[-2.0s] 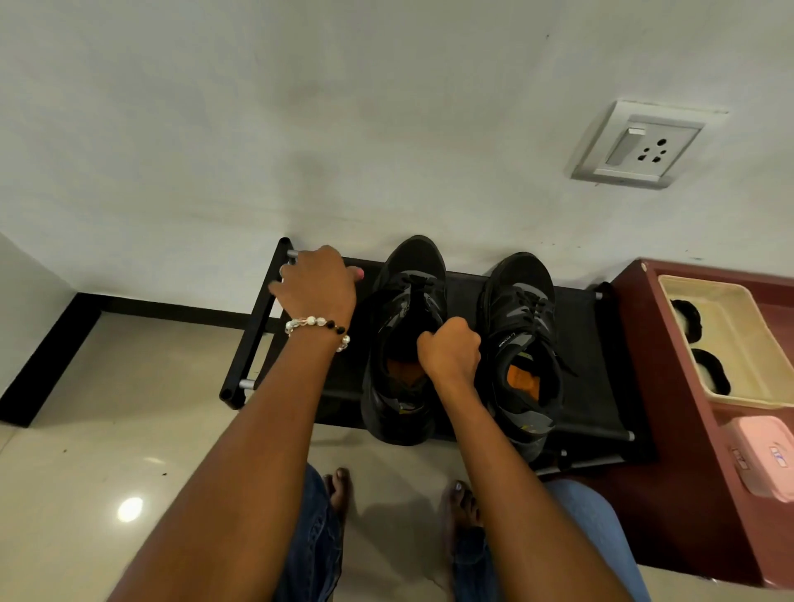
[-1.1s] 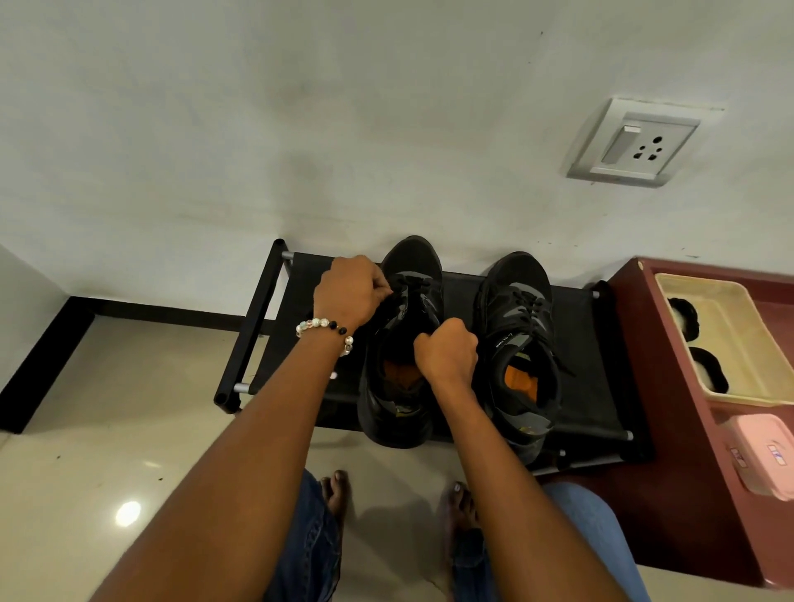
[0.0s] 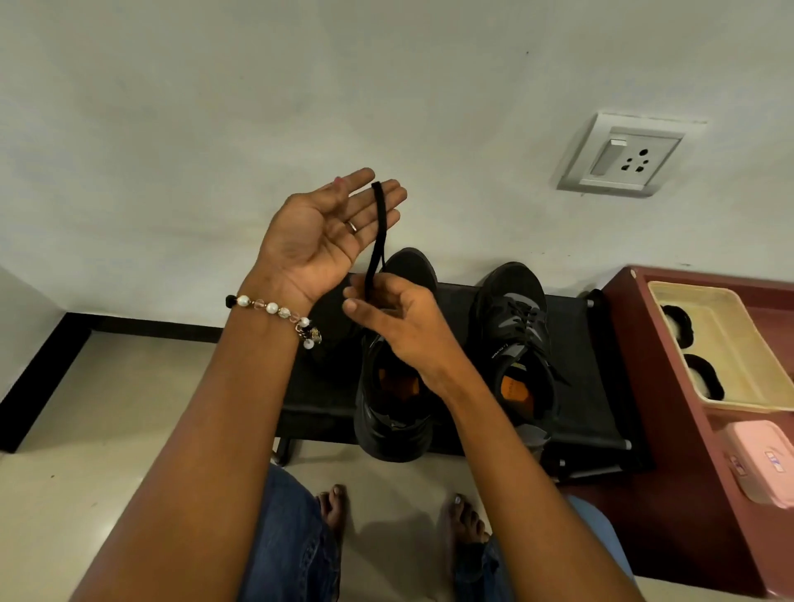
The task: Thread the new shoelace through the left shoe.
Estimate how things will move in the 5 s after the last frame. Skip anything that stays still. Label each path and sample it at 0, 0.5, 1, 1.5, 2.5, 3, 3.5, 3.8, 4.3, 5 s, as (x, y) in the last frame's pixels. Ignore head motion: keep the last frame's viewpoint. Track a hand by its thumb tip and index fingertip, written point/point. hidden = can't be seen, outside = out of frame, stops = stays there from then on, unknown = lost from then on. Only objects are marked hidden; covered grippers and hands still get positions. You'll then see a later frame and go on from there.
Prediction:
black shoelace: (378, 236) (378, 255) (412, 274) (414, 287) (417, 311) (424, 313) (425, 311) (421, 309) (449, 291) (458, 276)
left hand: (349, 184)/(379, 180) (336, 256)/(341, 235) (388, 263)/(388, 261) (391, 265)/(387, 240) (411, 298)/(411, 299) (410, 301)/(409, 312) (401, 303)/(401, 305) (411, 306)/(415, 310) (427, 322)/(392, 305) (417, 341)/(360, 330)
right hand: (348, 305)/(350, 288) (459, 268)/(448, 282) (443, 278)/(435, 294) (444, 292)/(437, 287) (403, 326)/(423, 319) (425, 322)/(435, 333) (437, 310)/(428, 307) (427, 305)/(424, 303) (486, 282)/(472, 279) (495, 250)/(480, 260)

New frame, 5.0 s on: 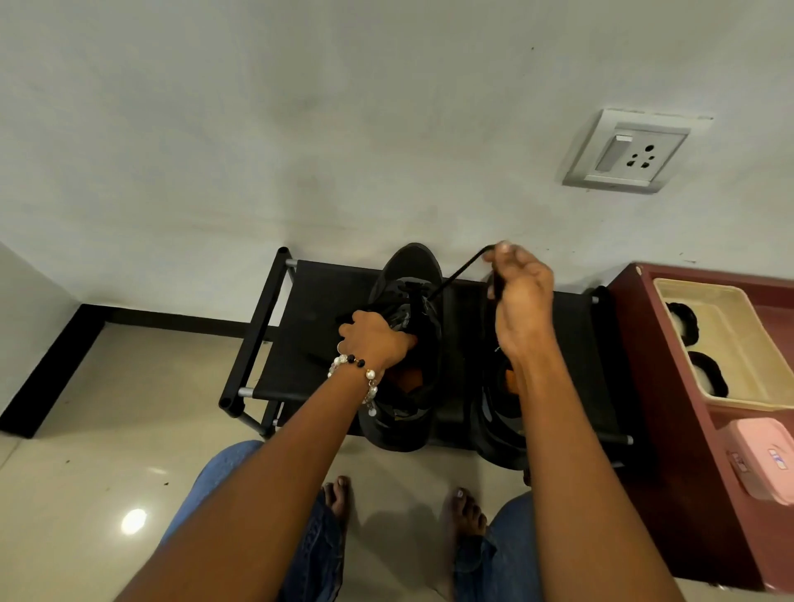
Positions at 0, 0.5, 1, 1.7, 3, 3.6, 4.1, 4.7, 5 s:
black shoelace: (462, 269) (435, 304) (477, 277) (473, 261) (432, 300) (445, 303) (428, 302) (454, 280) (415, 281)
left hand: (421, 334)/(365, 323) (412, 330)/(357, 317) (406, 333)/(362, 319) (407, 322)/(385, 293) (405, 322)/(374, 300) (403, 322)/(375, 299) (401, 321)/(373, 301) (406, 316)/(389, 292) (399, 280)/(399, 274)
right hand: (498, 245)/(484, 254) (439, 306)/(446, 315) (496, 246)/(485, 262) (491, 252)/(485, 252) (435, 293)/(443, 312) (450, 294)/(451, 299) (437, 304)/(429, 301) (491, 286)/(485, 233) (453, 274)/(449, 251)

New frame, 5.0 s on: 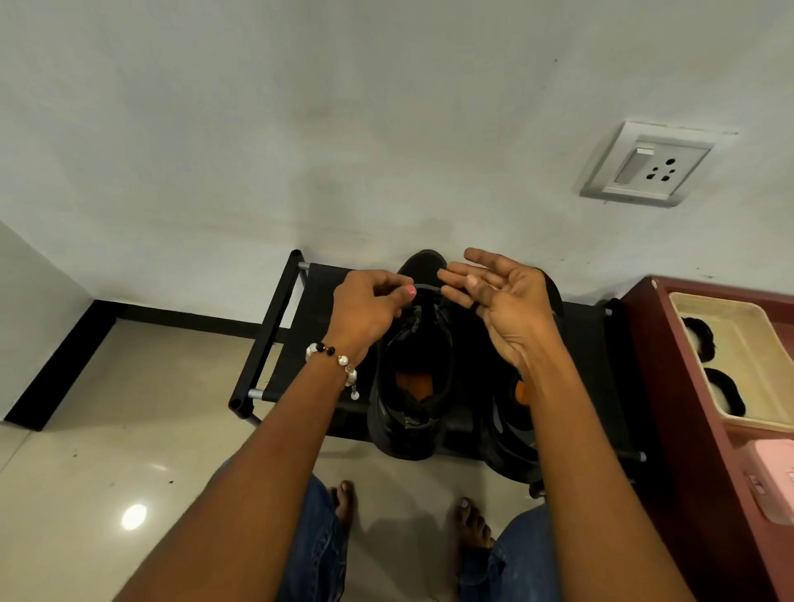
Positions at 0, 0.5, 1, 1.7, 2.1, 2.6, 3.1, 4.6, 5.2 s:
black shoelace: (428, 288) (451, 283) (427, 284) (421, 311) (416, 311) (411, 311) (415, 310) (404, 314) (370, 275)
left hand: (412, 287)/(412, 280) (440, 281)/(443, 292) (412, 264)/(412, 277) (422, 329)/(413, 309) (409, 319)/(408, 309) (404, 319)/(407, 306) (415, 317)/(413, 311) (400, 311)/(397, 313) (347, 214)/(357, 230)
right hand: (468, 282)/(464, 259) (471, 268)/(475, 238) (451, 284)/(454, 257) (433, 307)/(427, 312) (427, 308)/(427, 316) (417, 311)/(418, 320) (420, 310)/(417, 313) (442, 348)/(451, 360) (441, 351)/(449, 361)

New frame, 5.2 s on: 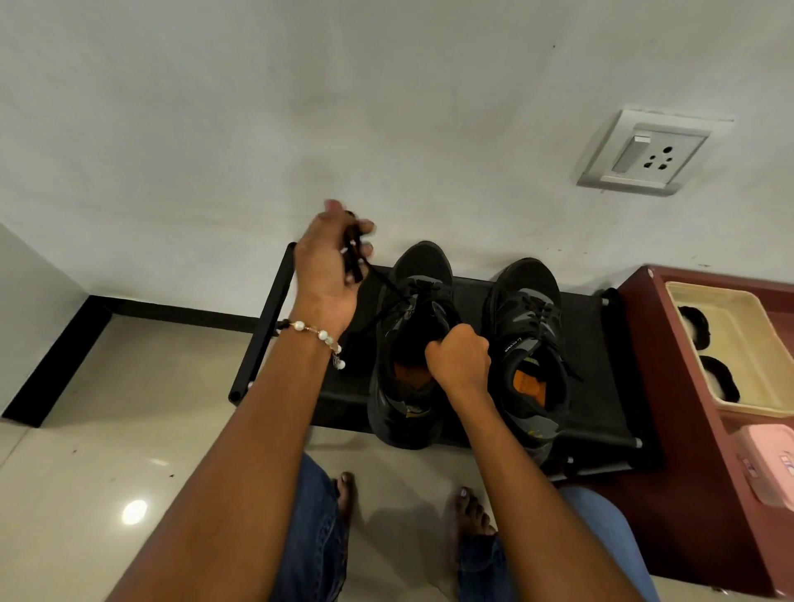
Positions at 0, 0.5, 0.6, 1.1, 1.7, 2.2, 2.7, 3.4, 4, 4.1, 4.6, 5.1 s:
black shoelace: (368, 266) (400, 290) (388, 268) (390, 292) (368, 262) (375, 303) (400, 306) (379, 238) (375, 243) (398, 238) (436, 271) (440, 285)
left hand: (344, 204)/(355, 220) (394, 277)/(382, 302) (371, 248)/(380, 265) (400, 262)/(386, 256) (357, 244)/(357, 248) (384, 268)/(376, 301) (394, 304)/(395, 305) (370, 196)/(387, 192) (329, 232)/(314, 213) (339, 241)/(323, 218) (428, 261)/(434, 263) (436, 278)/(445, 253)
right hand: (440, 342)/(448, 351) (440, 340)/(447, 347) (440, 341)/(447, 349) (441, 340)/(447, 351) (437, 339)/(444, 347) (440, 340)/(447, 348) (440, 338)/(448, 344) (422, 282)/(433, 263) (444, 273)/(434, 283) (483, 247)/(467, 260) (452, 266)/(442, 282) (449, 277)/(450, 275)

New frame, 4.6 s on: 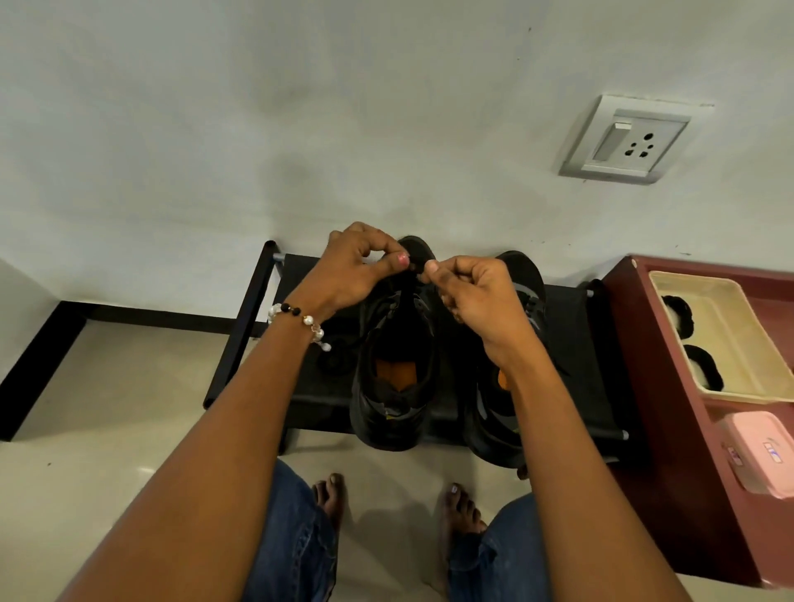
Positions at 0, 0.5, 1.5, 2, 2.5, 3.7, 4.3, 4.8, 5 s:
black shoelace: (416, 267) (420, 281) (426, 310) (429, 311) (422, 306) (444, 296) (446, 291) (500, 245) (470, 282)
left hand: (407, 258)/(413, 259) (416, 275)/(425, 249) (412, 298)/(411, 299) (415, 297)/(415, 301) (416, 303)/(414, 300) (411, 335)/(335, 293) (411, 332)/(353, 318) (404, 334)/(332, 299) (408, 329)/(342, 301)
right hand: (431, 262)/(421, 279) (430, 273)/(431, 271) (428, 318)/(431, 323) (434, 319)/(433, 326) (426, 307)/(422, 324) (450, 292)/(449, 297) (433, 300)/(456, 287) (524, 241)/(559, 230) (481, 268)/(481, 268)

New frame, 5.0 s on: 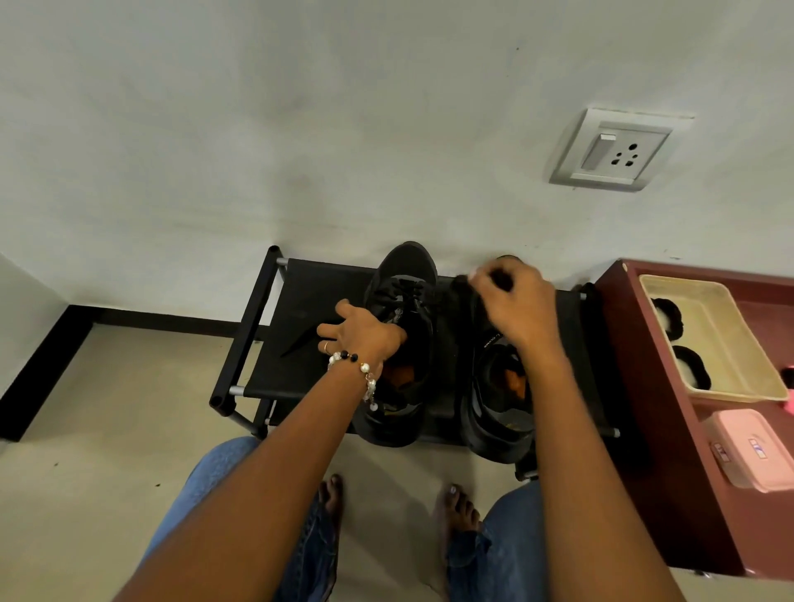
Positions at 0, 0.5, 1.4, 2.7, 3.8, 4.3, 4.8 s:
black shoelace: (465, 284) (439, 288) (479, 271) (391, 305) (352, 273) (387, 311) (346, 266)
left hand: (406, 330)/(344, 303) (393, 324)/(361, 302) (413, 329)/(392, 310) (383, 295)/(387, 305) (320, 254)/(341, 265) (384, 306)/(382, 309) (309, 232)/(323, 237)
right hand: (475, 271)/(476, 272) (449, 278)/(442, 288) (496, 248)/(497, 234) (395, 312)/(399, 304) (433, 336)/(437, 347) (424, 331)/(436, 351) (424, 339)/(430, 357)

